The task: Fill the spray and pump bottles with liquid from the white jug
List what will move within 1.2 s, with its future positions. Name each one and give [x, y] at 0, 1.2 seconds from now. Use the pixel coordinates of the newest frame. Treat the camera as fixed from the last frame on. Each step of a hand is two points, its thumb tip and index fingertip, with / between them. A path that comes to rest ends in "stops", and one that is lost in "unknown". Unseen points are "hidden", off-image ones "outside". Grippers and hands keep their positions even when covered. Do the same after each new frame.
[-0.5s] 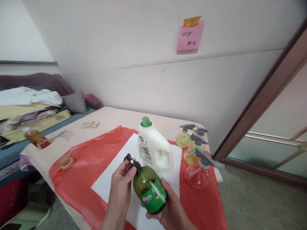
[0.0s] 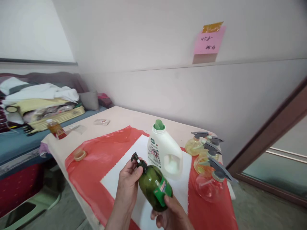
green plastic pump bottle: [155, 188] [144, 175]
left hand: [142, 166]/[140, 159] [144, 172]/[138, 156]
right hand: [165, 191]/[152, 189] [169, 186]/[168, 188]

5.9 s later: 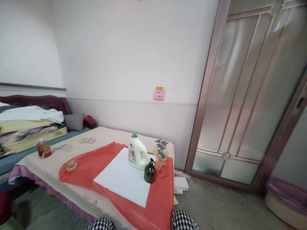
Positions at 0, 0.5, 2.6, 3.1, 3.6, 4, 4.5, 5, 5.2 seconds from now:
green plastic pump bottle: [150, 174] [150, 174] [150, 174] [149, 172] [142, 171] [145, 172] [145, 175] [139, 166] [139, 167]
black pump head with tube: [152, 162] [152, 162] [152, 162] [152, 162] [148, 157] [148, 157] [147, 156] [135, 148] [136, 148]

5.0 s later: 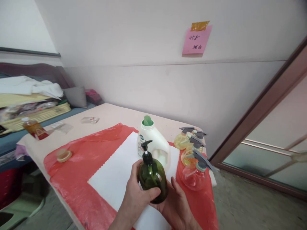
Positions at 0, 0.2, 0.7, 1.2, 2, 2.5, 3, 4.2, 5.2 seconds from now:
green plastic pump bottle: [153, 181] [154, 181] [146, 185] [143, 184] [143, 182] [144, 184] [152, 180] [158, 118] [147, 107]
black pump head with tube: [146, 148] [148, 149] [126, 160] [124, 160] [123, 160] [124, 160] [93, 161] [103, 160] [100, 160]
left hand: [158, 187]/[145, 161] [158, 187]/[146, 160] [132, 165]/[134, 161] [129, 162]/[130, 159] [128, 162]/[130, 159] [129, 162]/[131, 159] [90, 158]/[97, 157] [104, 154]/[111, 154] [101, 154]/[109, 154]
right hand: [169, 176]/[153, 172] [167, 177]/[154, 175] [159, 184]/[152, 170] [158, 181]/[147, 172] [157, 181]/[147, 173] [158, 177]/[143, 177] [163, 183]/[157, 172] [161, 116]/[167, 103] [144, 103]/[149, 92]

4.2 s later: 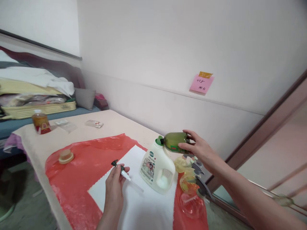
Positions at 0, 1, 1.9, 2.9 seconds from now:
green plastic pump bottle: [176, 142] [170, 132] [164, 198] [158, 203]
black pump head with tube: [121, 170] [119, 170] [123, 170] [140, 175]
left hand: [120, 164]/[123, 165] [118, 164]/[121, 165] [123, 167]/[124, 167] [143, 176]/[143, 176]
right hand: [179, 142]/[183, 131] [168, 128]/[171, 119] [171, 203]/[173, 188] [161, 209]/[154, 195]

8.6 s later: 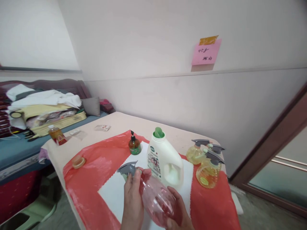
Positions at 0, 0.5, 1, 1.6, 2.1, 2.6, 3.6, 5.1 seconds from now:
clear pink spray bottle: [158, 200] [158, 202] [168, 192] [186, 141] [172, 126] [159, 119] [167, 199] [159, 201]
gray trigger spray head with tube: [129, 169] [127, 169] [93, 172] [118, 166] [116, 165] [113, 165] [99, 171] [132, 167]
left hand: [137, 171]/[142, 170] [136, 169]/[142, 170] [103, 163]/[110, 163] [128, 164]/[134, 166] [123, 164]/[132, 165] [120, 163]/[128, 165] [107, 164]/[114, 165] [138, 168]/[142, 169]
right hand: [169, 214]/[168, 189] [178, 200]/[162, 189] [178, 193]/[170, 185] [196, 137]/[200, 129] [170, 124]/[181, 109] [153, 115]/[159, 105] [180, 202]/[183, 189] [164, 223]/[172, 190]

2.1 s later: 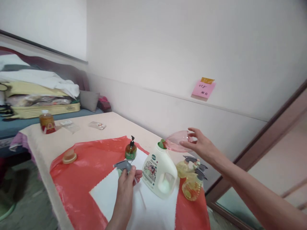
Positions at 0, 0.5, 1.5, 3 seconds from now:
clear pink spray bottle: [179, 141] [171, 133] [164, 204] [158, 205]
gray trigger spray head with tube: [124, 166] [121, 166] [108, 169] [140, 170]
left hand: [133, 166]/[137, 169] [130, 165]/[134, 168] [117, 164]/[121, 166] [146, 172]/[147, 173]
right hand: [181, 140]/[187, 129] [168, 129]/[172, 122] [178, 206]/[177, 197] [164, 223]/[166, 197]

